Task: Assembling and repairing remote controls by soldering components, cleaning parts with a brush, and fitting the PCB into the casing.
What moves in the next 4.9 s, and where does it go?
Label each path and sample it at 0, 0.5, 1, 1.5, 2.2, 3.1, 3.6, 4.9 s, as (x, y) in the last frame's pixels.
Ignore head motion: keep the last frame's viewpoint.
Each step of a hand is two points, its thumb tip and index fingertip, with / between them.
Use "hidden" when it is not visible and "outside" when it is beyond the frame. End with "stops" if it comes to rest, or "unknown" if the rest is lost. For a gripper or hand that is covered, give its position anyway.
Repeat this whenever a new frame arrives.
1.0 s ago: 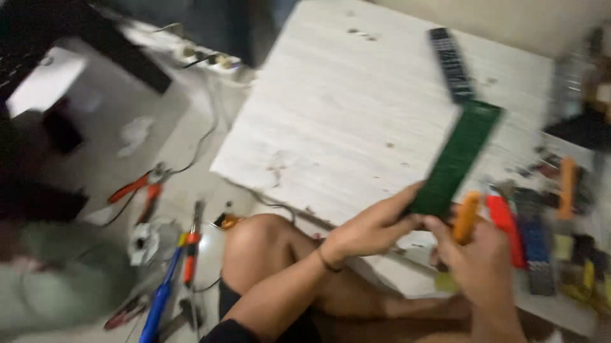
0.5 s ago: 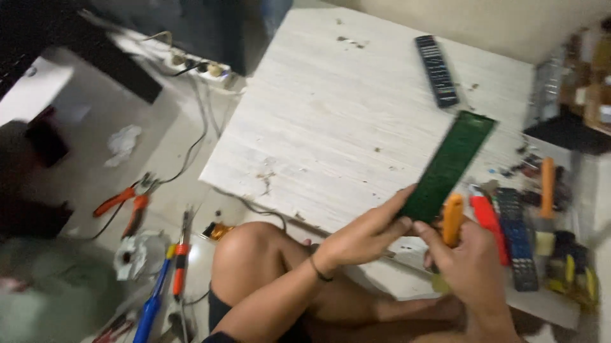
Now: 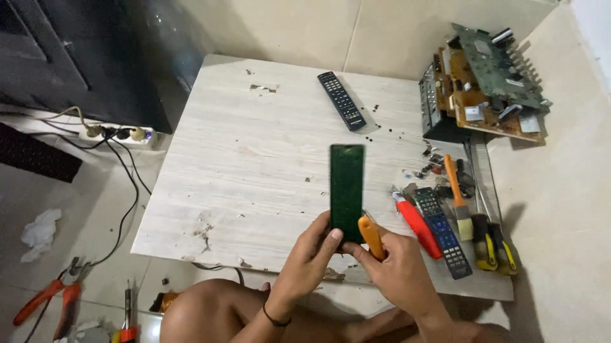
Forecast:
green circuit board in black remote casing: (347, 193) (325, 218) (315, 223) (290, 212) (248, 200) (254, 202) (258, 204) (288, 219)
orange-handled brush with pale yellow bristles: (375, 246) (371, 255) (357, 257) (381, 239) (332, 211) (314, 240) stops
remote front cover with blue and white keypad: (442, 232) (442, 232) (442, 232) (442, 232) (442, 232) (438, 225) (440, 226) (346, 256)
left hand: (341, 236)/(349, 216) (332, 224)/(333, 190) (317, 211)/(328, 197) (296, 203)/(298, 188) (251, 191)/(247, 176) (255, 194)/(255, 178) (259, 195)/(259, 181) (317, 218)/(301, 199)
right hand: (348, 251)/(359, 253) (345, 269)/(352, 271) (333, 268)/(351, 281) (355, 254)/(365, 245) (338, 228)/(343, 219) (433, 245)/(441, 228) (457, 263)/(461, 242) (353, 267)/(338, 244)

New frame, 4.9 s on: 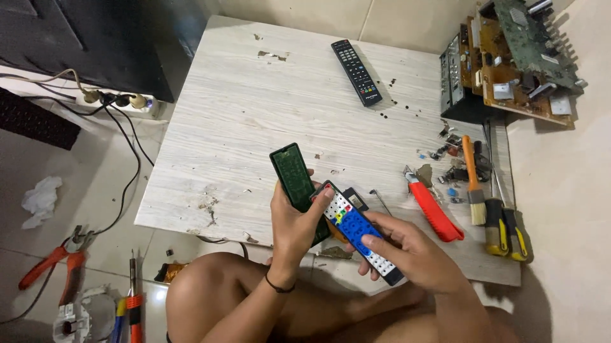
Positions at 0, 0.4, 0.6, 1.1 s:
green circuit board in black remote casing: (300, 192) (298, 194) (313, 197) (324, 201)
remote front cover with blue and white keypad: (358, 232) (358, 227) (368, 206) (329, 197)
left hand: (331, 193)/(313, 172) (324, 188)/(310, 170) (306, 183)/(316, 168) (315, 199)/(337, 185)
right hand: (367, 245)/(350, 220) (371, 231)/(354, 212) (384, 214)/(363, 195) (334, 232)/(333, 196)

